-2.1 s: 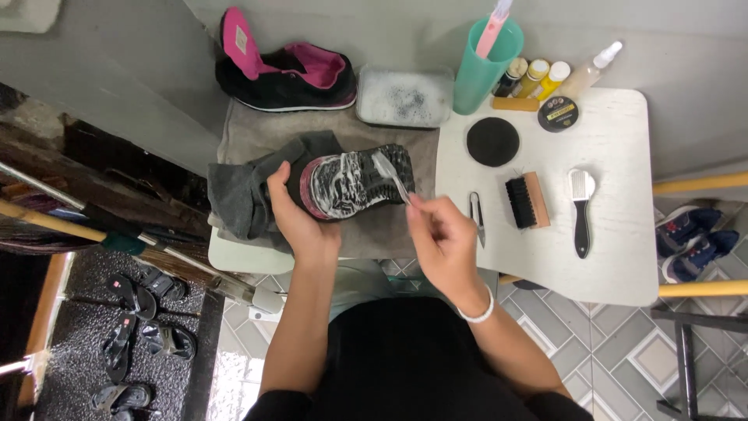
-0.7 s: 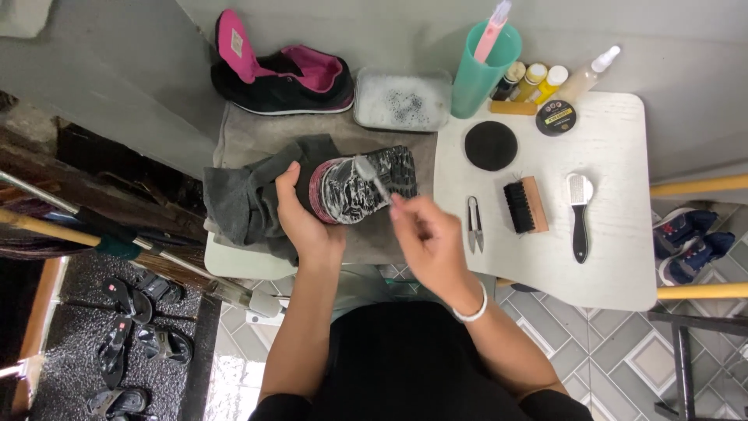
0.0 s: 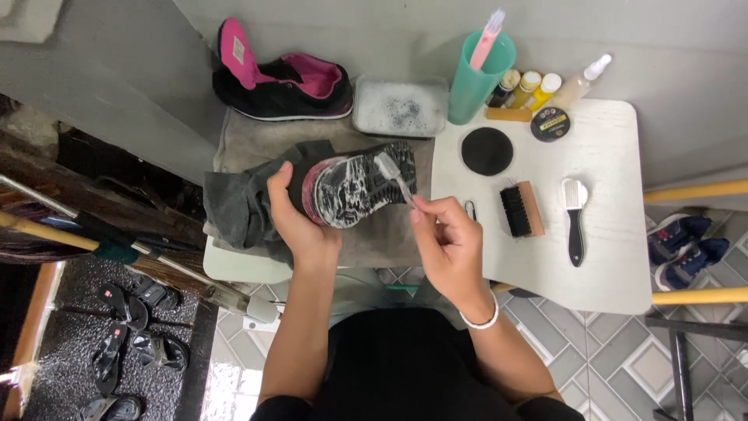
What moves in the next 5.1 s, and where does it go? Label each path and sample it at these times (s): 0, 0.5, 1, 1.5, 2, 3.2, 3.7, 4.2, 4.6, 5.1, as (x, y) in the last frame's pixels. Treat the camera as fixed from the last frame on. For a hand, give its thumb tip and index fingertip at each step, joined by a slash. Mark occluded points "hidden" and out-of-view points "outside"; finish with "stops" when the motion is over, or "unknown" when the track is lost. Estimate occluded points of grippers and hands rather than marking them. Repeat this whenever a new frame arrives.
black sneaker with pink heel trim and soapy sole: (355, 185) (358, 183) (358, 179) (362, 184) (368, 181) (353, 174) (359, 164) (359, 175) (353, 189) (354, 199)
clear-handled toothbrush: (402, 186) (394, 187) (383, 193) (383, 190) (378, 205) (392, 198) (400, 180) (391, 185) (390, 198) (381, 221)
left hand: (298, 161)/(306, 170) (297, 165)/(305, 170) (299, 162)/(307, 169) (300, 159)/(309, 177) (305, 161)/(315, 174) (294, 162)/(308, 160) (313, 168)/(321, 156) (315, 184)/(323, 163) (298, 196)/(316, 176) (297, 199)/(311, 203)
right hand: (418, 213)/(411, 212) (409, 213)/(404, 209) (397, 221)/(391, 225) (397, 217)/(390, 224) (393, 223)/(394, 233) (408, 223)/(402, 221) (411, 206)/(404, 205) (406, 212)/(401, 211) (407, 221)/(403, 221) (398, 241)/(396, 238)

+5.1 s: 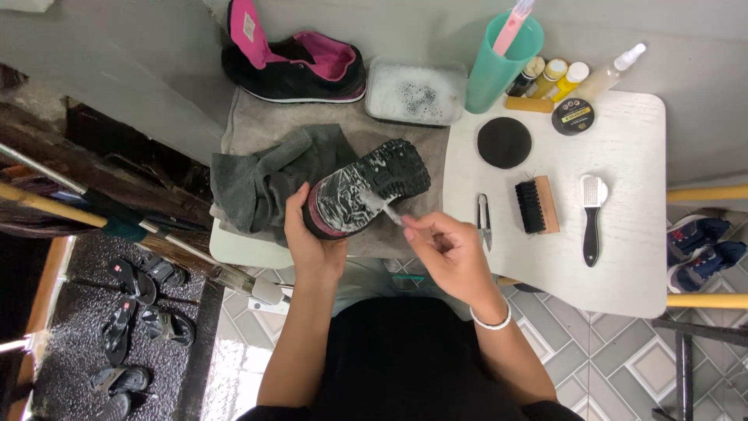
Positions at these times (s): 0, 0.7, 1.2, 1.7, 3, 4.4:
clear-handled toothbrush: (392, 214) (397, 184) (398, 193) (400, 184) (421, 190) (408, 201)
left hand: (306, 187)/(320, 192) (318, 186)/(328, 191) (315, 172)/(324, 178) (310, 172)/(320, 174) (283, 141)/(297, 162) (312, 125)/(317, 135)
right hand: (408, 235)/(406, 232) (412, 205)/(407, 205) (410, 210)/(408, 213) (417, 204)/(411, 204) (434, 209)/(431, 203) (427, 212)/(429, 223)

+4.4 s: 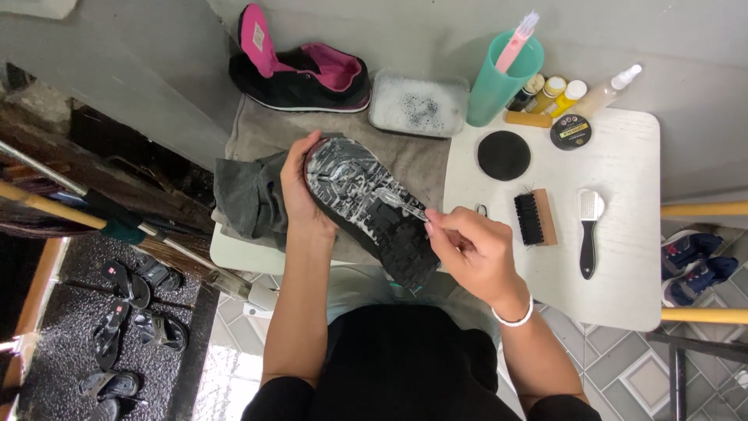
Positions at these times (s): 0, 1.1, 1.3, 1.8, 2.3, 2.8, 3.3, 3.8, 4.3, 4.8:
black sneaker with pink heel trim and soapy sole: (369, 210) (371, 206) (369, 208) (369, 206) (372, 213) (374, 215) (379, 219) (384, 229) (386, 229) (383, 237)
clear-handled toothbrush: (411, 209) (424, 212) (418, 215) (417, 214) (404, 235) (402, 217) (404, 200) (410, 191) (405, 197) (407, 214)
left hand: (318, 133)/(323, 143) (318, 139)/(323, 144) (318, 140)/(324, 144) (318, 143)/(324, 146) (320, 147)/(327, 151) (326, 146)/(332, 153) (341, 148)/(344, 160) (353, 155)/(358, 165) (362, 153)/(371, 163) (359, 158)/(371, 170)
right hand: (430, 221)/(431, 231) (439, 222)/(441, 232) (435, 224)/(434, 241) (434, 230)/(430, 239) (419, 242)/(422, 255) (415, 228)/(419, 244) (419, 209)/(420, 224) (426, 197)/(431, 215) (424, 200)/(431, 213) (428, 217)/(437, 228)

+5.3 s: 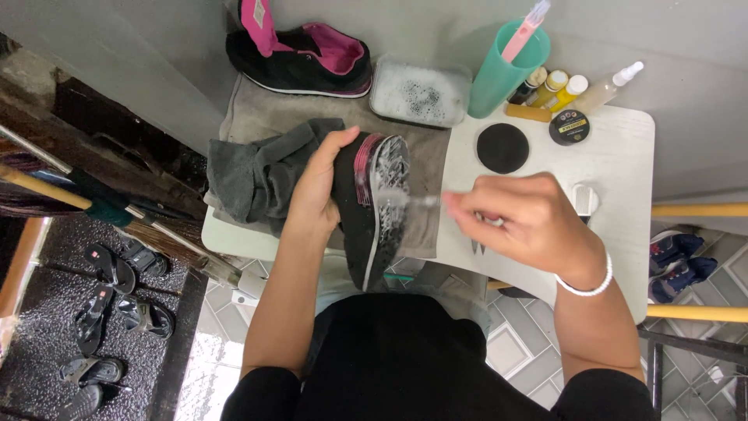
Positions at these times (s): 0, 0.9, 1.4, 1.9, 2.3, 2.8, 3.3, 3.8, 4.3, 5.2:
black sneaker with pink heel trim and soapy sole: (372, 203) (362, 175) (376, 167) (383, 167) (384, 171) (383, 175) (381, 180) (386, 184) (383, 190) (363, 187)
clear-handled toothbrush: (425, 201) (419, 207) (427, 203) (434, 205) (436, 205) (432, 200) (437, 208) (445, 202) (456, 184) (435, 190)
left hand: (355, 131)/(364, 145) (345, 122)/(353, 144) (361, 118)/(364, 144) (368, 121)/(373, 149) (372, 124)/(375, 150) (376, 127)/(374, 157) (375, 134)/(371, 163) (377, 139)/(350, 182) (375, 146)/(349, 191) (336, 146)/(343, 181)
right hand: (457, 205)/(462, 222) (444, 211)/(455, 228) (450, 207)/(462, 228) (463, 212)/(473, 238) (468, 206)/(479, 231) (465, 203)/(471, 224) (472, 213)/(483, 238) (476, 211)/(494, 226) (486, 201)/(490, 207) (451, 210)/(450, 211)

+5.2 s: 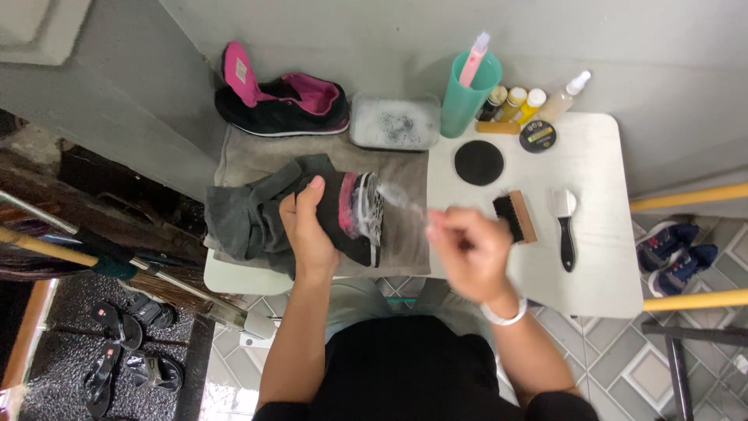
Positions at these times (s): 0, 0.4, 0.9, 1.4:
clear-handled toothbrush: (413, 207) (381, 211) (376, 219) (398, 209)
left hand: (319, 178)/(329, 209) (314, 174)/(325, 192) (311, 160)/(320, 178) (322, 184)/(337, 197)
right hand: (429, 224)/(428, 225) (397, 220)/(401, 238) (387, 228)/(392, 243) (413, 231)/(409, 227)

